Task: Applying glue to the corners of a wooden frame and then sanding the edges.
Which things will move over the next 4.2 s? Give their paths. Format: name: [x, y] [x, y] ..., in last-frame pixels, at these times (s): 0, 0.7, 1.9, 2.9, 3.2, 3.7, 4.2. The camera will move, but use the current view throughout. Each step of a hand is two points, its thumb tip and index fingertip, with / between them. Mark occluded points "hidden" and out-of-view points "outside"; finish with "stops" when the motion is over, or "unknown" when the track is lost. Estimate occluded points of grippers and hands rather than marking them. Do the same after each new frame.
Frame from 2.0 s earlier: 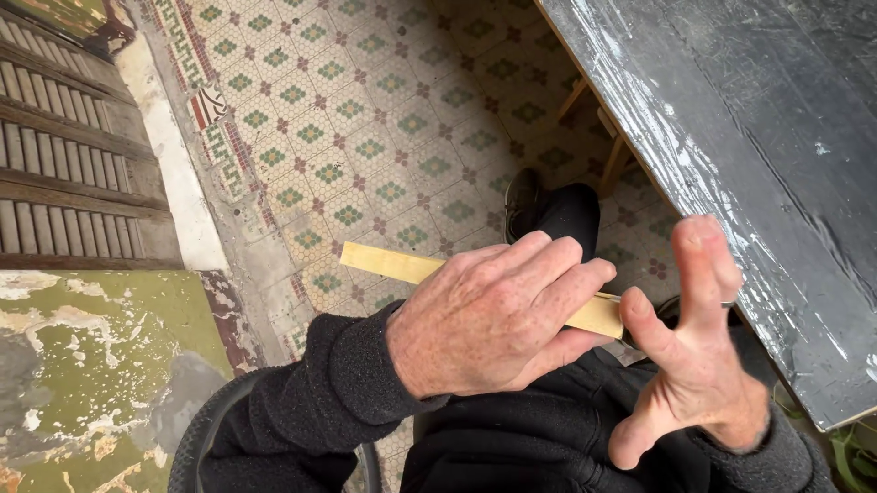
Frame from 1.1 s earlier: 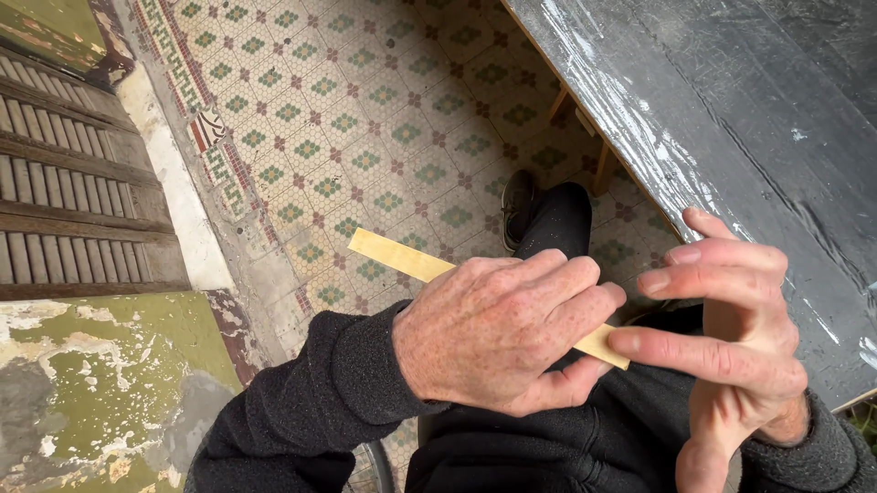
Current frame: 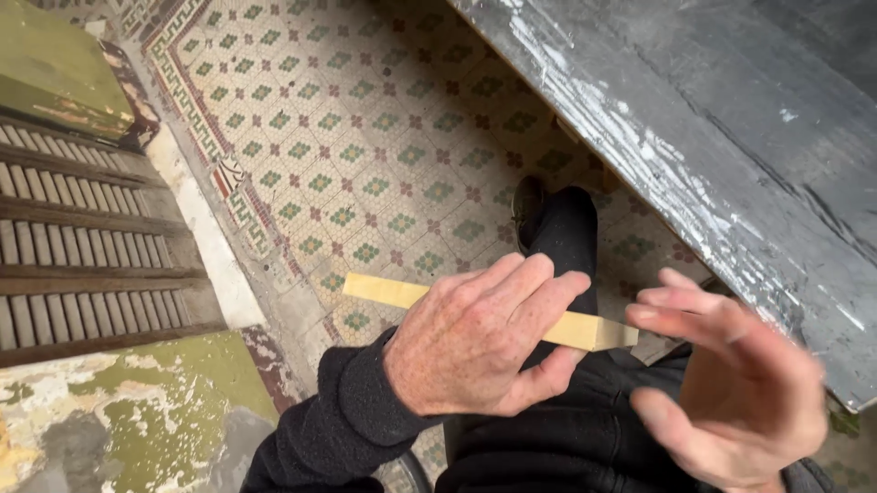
rectangular wooden frame: [482, 311] [465, 311] [474, 306] [478, 313] [483, 320] [478, 300] [486, 295]
left hand: [571, 350]/[578, 276] [566, 356]/[569, 286] [586, 365]/[578, 308] [592, 376]/[579, 330] [541, 360]/[551, 304] [264, 298]/[306, 255] [568, 330]/[582, 261]
right hand: [643, 404]/[730, 300] [665, 463]/[643, 315] outside/[618, 357] [622, 425]/[660, 303] [688, 376]/[718, 251] [655, 338]/[789, 225] [593, 355]/[710, 270]

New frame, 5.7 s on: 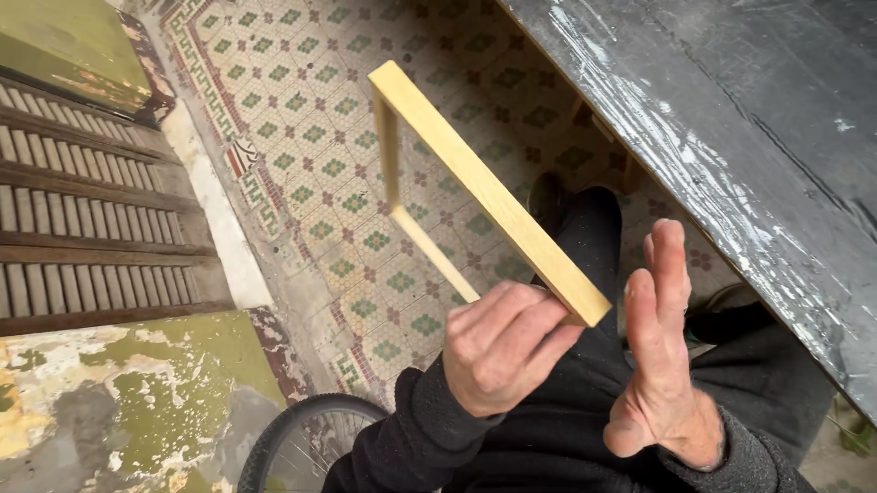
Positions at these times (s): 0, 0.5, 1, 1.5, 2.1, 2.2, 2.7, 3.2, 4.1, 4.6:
rectangular wooden frame: [473, 219] [451, 213] [482, 211] [492, 215] [492, 216] [496, 214] [490, 217] [492, 219] [505, 224] [513, 226]
left hand: [582, 315]/[568, 301] [594, 302]/[584, 292] [622, 312]/[611, 297] [631, 315]/[622, 301] [633, 318]/[626, 303] [633, 316]/[629, 302] [630, 319]/[621, 303] [625, 320]/[615, 309] [633, 327]/[617, 311] [637, 331]/[614, 319]
right hand: [618, 446]/[634, 268] [643, 463]/[663, 305] [714, 487]/[665, 294] outside/[682, 335] outside/[685, 322] outside/[671, 333] [654, 406]/[762, 302] [672, 412]/[788, 307] [664, 491]/[669, 300] [700, 410]/[771, 272]

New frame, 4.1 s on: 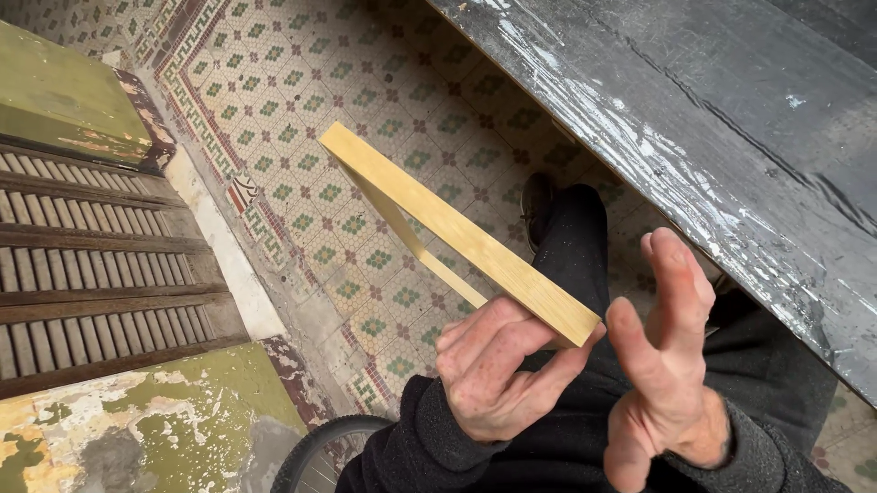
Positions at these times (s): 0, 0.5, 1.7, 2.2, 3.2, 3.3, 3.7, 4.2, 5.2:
rectangular wooden frame: [456, 244] [462, 245] [452, 267] [446, 262] [418, 261] [421, 257] [397, 248] [430, 319] [419, 334]
left hand: [591, 330]/[568, 318] [594, 335]/[564, 327] [453, 240]/[447, 213] [471, 270]/[489, 245] [594, 306]/[582, 282] [595, 308]/[583, 285] [526, 304]/[520, 276] [482, 317]/[444, 286] [540, 381]/[480, 340]
right hand: [634, 491]/[621, 301] [656, 408]/[706, 266] [698, 293]/[691, 165] [698, 340]/[680, 227] [659, 466]/[742, 304] [646, 451]/[720, 286] [678, 471]/[708, 310] [695, 478]/[655, 277] outside/[586, 352]

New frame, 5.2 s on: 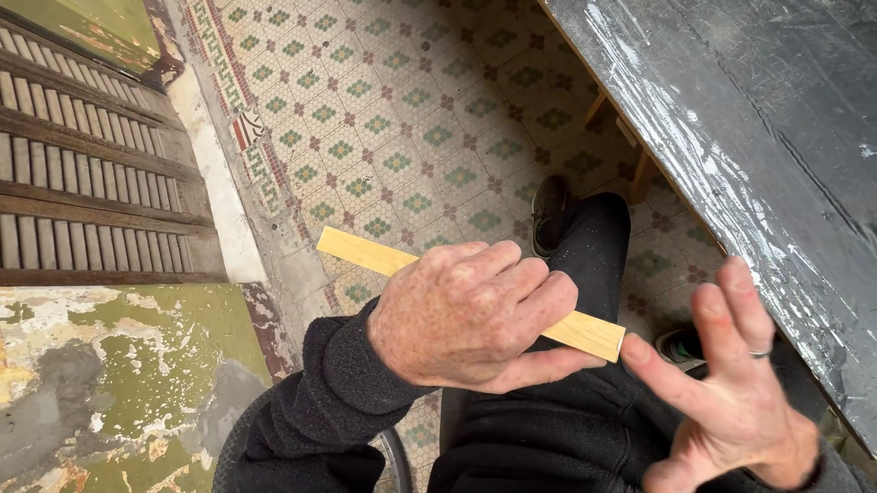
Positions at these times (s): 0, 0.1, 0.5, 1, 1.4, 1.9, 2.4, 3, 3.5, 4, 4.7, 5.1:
rectangular wooden frame: [469, 292] [470, 290] [475, 288] [480, 288] [457, 283] [488, 273] [572, 285] [472, 304] [468, 296] [479, 291] [491, 295] [488, 294]
left hand: [591, 363]/[536, 310] [593, 365]/[535, 310] [599, 369]/[540, 313] [602, 365]/[548, 314] [525, 317]/[499, 276] [300, 254]/[344, 246] [548, 309]/[573, 229] [612, 350]/[613, 257] [620, 358]/[623, 265] [625, 370]/[640, 282] [628, 388]/[652, 295] [627, 387]/[651, 293]
right hand: outside/[636, 345] outside/[653, 349] outside/[638, 350] [674, 416]/[726, 282] [692, 281]/[731, 205] [647, 316]/[820, 228] [626, 322]/[754, 256] [619, 375]/[697, 286] outside/[668, 346] outside/[656, 356] outside/[678, 360] outside/[684, 361]

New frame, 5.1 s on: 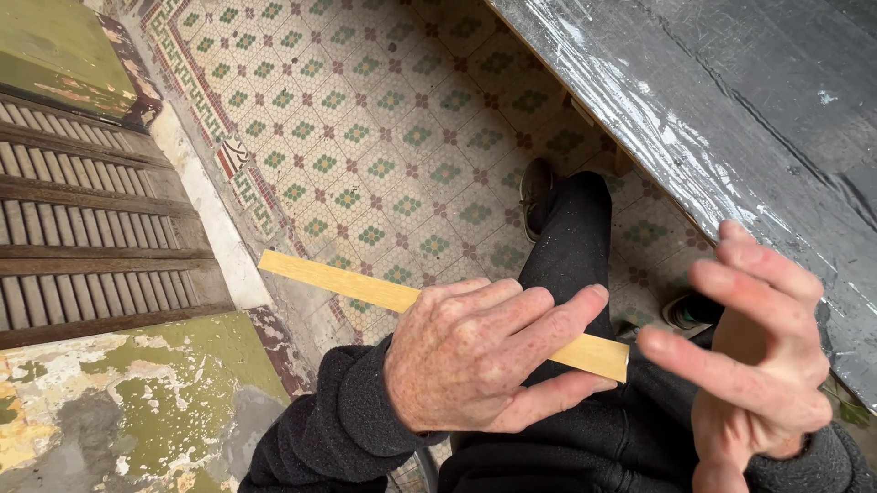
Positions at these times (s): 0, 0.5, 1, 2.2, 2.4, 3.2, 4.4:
rectangular wooden frame: [444, 308] [435, 302] [427, 291] [803, 80] stops
left hand: [594, 380]/[599, 285] [586, 369]/[587, 281] [588, 358]/[581, 278] [739, 308]/[791, 246] [758, 439]/[825, 346] [773, 402]/[798, 357] [716, 388]/[737, 317]
right hand: outside/[648, 346] [777, 449]/[698, 300] [644, 274]/[681, 189] [801, 491]/[748, 393] outside/[789, 476] outside/[774, 396] outside/[715, 373]

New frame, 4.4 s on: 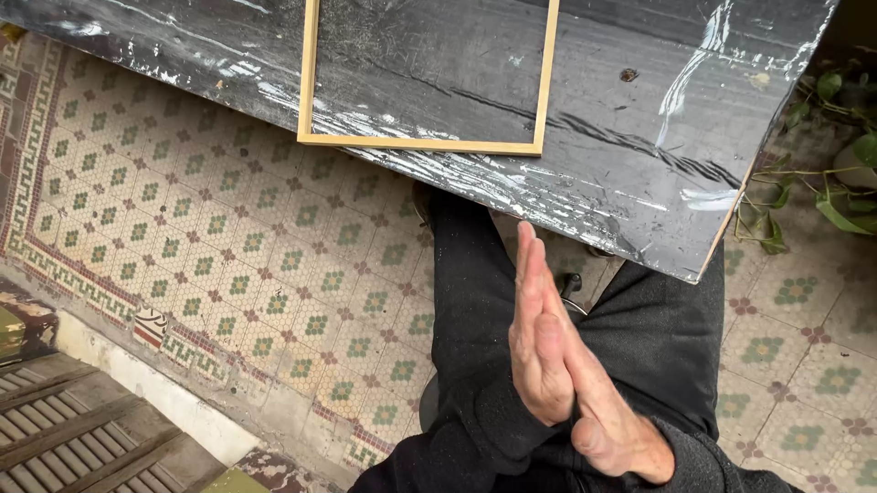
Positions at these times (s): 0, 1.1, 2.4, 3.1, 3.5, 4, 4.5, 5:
rectangular wooden frame: [428, 58] [428, 58] [431, 43] [523, 68] [517, 88] [539, 90] stops
wooden sanding block: hidden outside hidden [621, 157] [643, 187] [776, 159] [827, 251] [765, 227]
left hand: [542, 321]/[532, 248] [469, 272]/[468, 267] [475, 189]/[490, 150] [561, 239]/[569, 192] [551, 218]/[570, 195] [497, 290]/[469, 257] [373, 425]/[370, 405] [384, 321]/[372, 305]
right hand: [589, 432]/[550, 300] [683, 280]/[695, 272] outside [623, 238]/[629, 184] [639, 251]/[644, 194] [751, 243]/[797, 177] [783, 336]/[817, 282] [785, 272]/[769, 228]

